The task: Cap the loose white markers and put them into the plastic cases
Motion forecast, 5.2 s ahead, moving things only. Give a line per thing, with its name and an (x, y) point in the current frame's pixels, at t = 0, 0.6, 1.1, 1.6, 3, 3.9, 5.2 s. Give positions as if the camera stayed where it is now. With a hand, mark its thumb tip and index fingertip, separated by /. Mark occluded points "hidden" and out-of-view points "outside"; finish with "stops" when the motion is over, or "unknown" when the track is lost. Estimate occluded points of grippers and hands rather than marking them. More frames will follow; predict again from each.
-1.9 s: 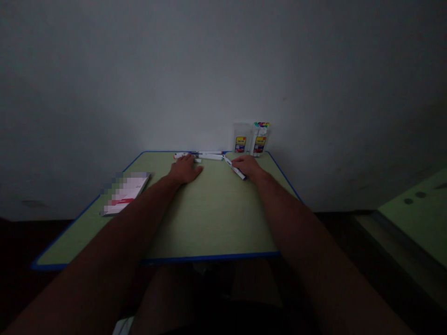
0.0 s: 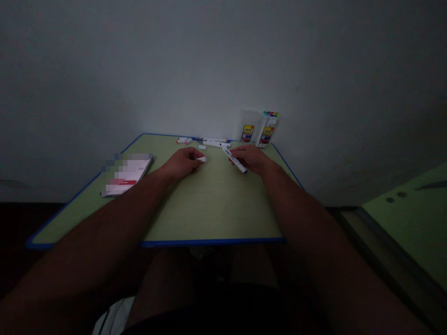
white marker with purple end: (235, 161) (235, 161) (234, 161) (233, 162) (234, 157) (234, 159) (231, 171)
white and purple marker cap: (201, 159) (199, 158) (199, 157) (198, 155) (196, 153) (196, 152) (204, 160)
right hand: (230, 156)/(228, 155) (232, 160)/(227, 157) (232, 162)/(226, 157) (229, 161)/(226, 156) (228, 153)/(231, 153) (229, 153)/(231, 154) (224, 170)/(226, 173)

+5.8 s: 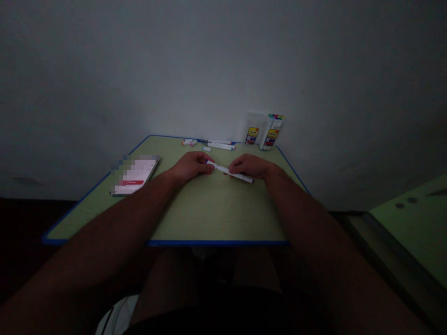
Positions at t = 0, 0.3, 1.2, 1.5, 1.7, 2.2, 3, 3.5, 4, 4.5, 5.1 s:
white marker with purple end: (235, 174) (235, 174) (234, 173) (233, 173) (232, 171) (231, 171) (218, 155) (218, 153) (219, 152) (218, 154) (221, 156)
white and purple marker cap: (210, 163) (210, 164) (210, 163) (211, 163) (211, 163) (210, 163) (198, 153) (199, 155) (200, 155) (200, 151) (206, 152)
left hand: (215, 169)/(213, 164) (215, 169)/(213, 165) (215, 168)/(213, 164) (214, 169)/(213, 164) (215, 169)/(213, 164) (216, 170)/(218, 164) (206, 157)/(203, 154) (205, 159)/(203, 153) (205, 158)/(204, 154) (206, 156)/(206, 150) (213, 159)/(212, 151)
right hand: (228, 173)/(230, 176) (228, 173)/(230, 176) (228, 172)/(229, 176) (228, 172)/(228, 175) (227, 171)/(225, 170) (225, 169)/(227, 167) (229, 161)/(231, 154) (222, 160)/(224, 150) (226, 157)/(227, 149) (231, 159)/(230, 157) (230, 162)/(228, 160)

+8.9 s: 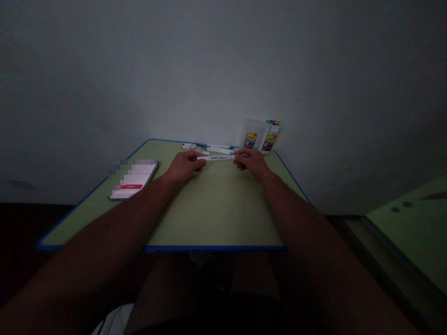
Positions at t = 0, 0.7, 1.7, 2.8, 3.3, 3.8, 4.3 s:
right hand: (233, 157)/(234, 156) (233, 163)/(232, 161) (223, 160)/(225, 154) (231, 157)/(235, 156) stops

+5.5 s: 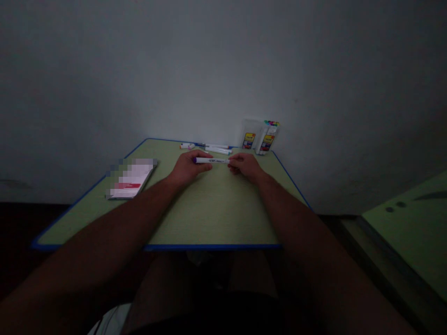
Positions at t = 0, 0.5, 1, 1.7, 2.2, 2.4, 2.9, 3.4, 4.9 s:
white marker with purple end: (215, 161) (209, 160) (203, 157) (203, 159) (210, 161) (209, 162) (213, 160) (219, 157) hidden
white and purple marker cap: (198, 160) (193, 156) (197, 159) (208, 160) (223, 160) (223, 161) (228, 158) (236, 153) hidden
left hand: (212, 168)/(212, 159) (211, 165)/(210, 158) (206, 161)/(205, 157) (203, 162)/(205, 159) (205, 166)/(208, 161) (206, 167)/(208, 162) (204, 165)/(205, 160) (204, 163)/(205, 159) (212, 174)/(213, 168)
right hand: (229, 162)/(230, 161) (224, 166)/(224, 162) (226, 165)/(226, 162) (225, 165)/(226, 162) (223, 166)/(224, 158) (221, 165)/(222, 160) (228, 158)/(231, 157) (237, 151)/(239, 151) unknown

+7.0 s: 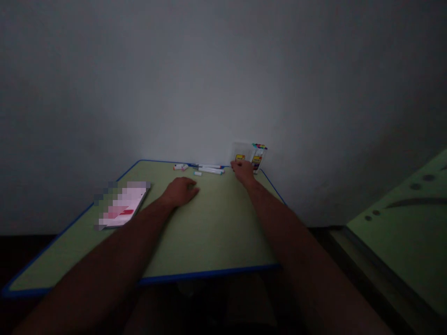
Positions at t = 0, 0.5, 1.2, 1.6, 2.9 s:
white marker with blue end: (212, 170) (209, 171) (210, 178) (224, 187) (225, 187)
right hand: (232, 163)/(231, 168) (216, 173)/(212, 169) (217, 181)/(216, 181) (226, 188)/(225, 187) (222, 186)/(222, 187)

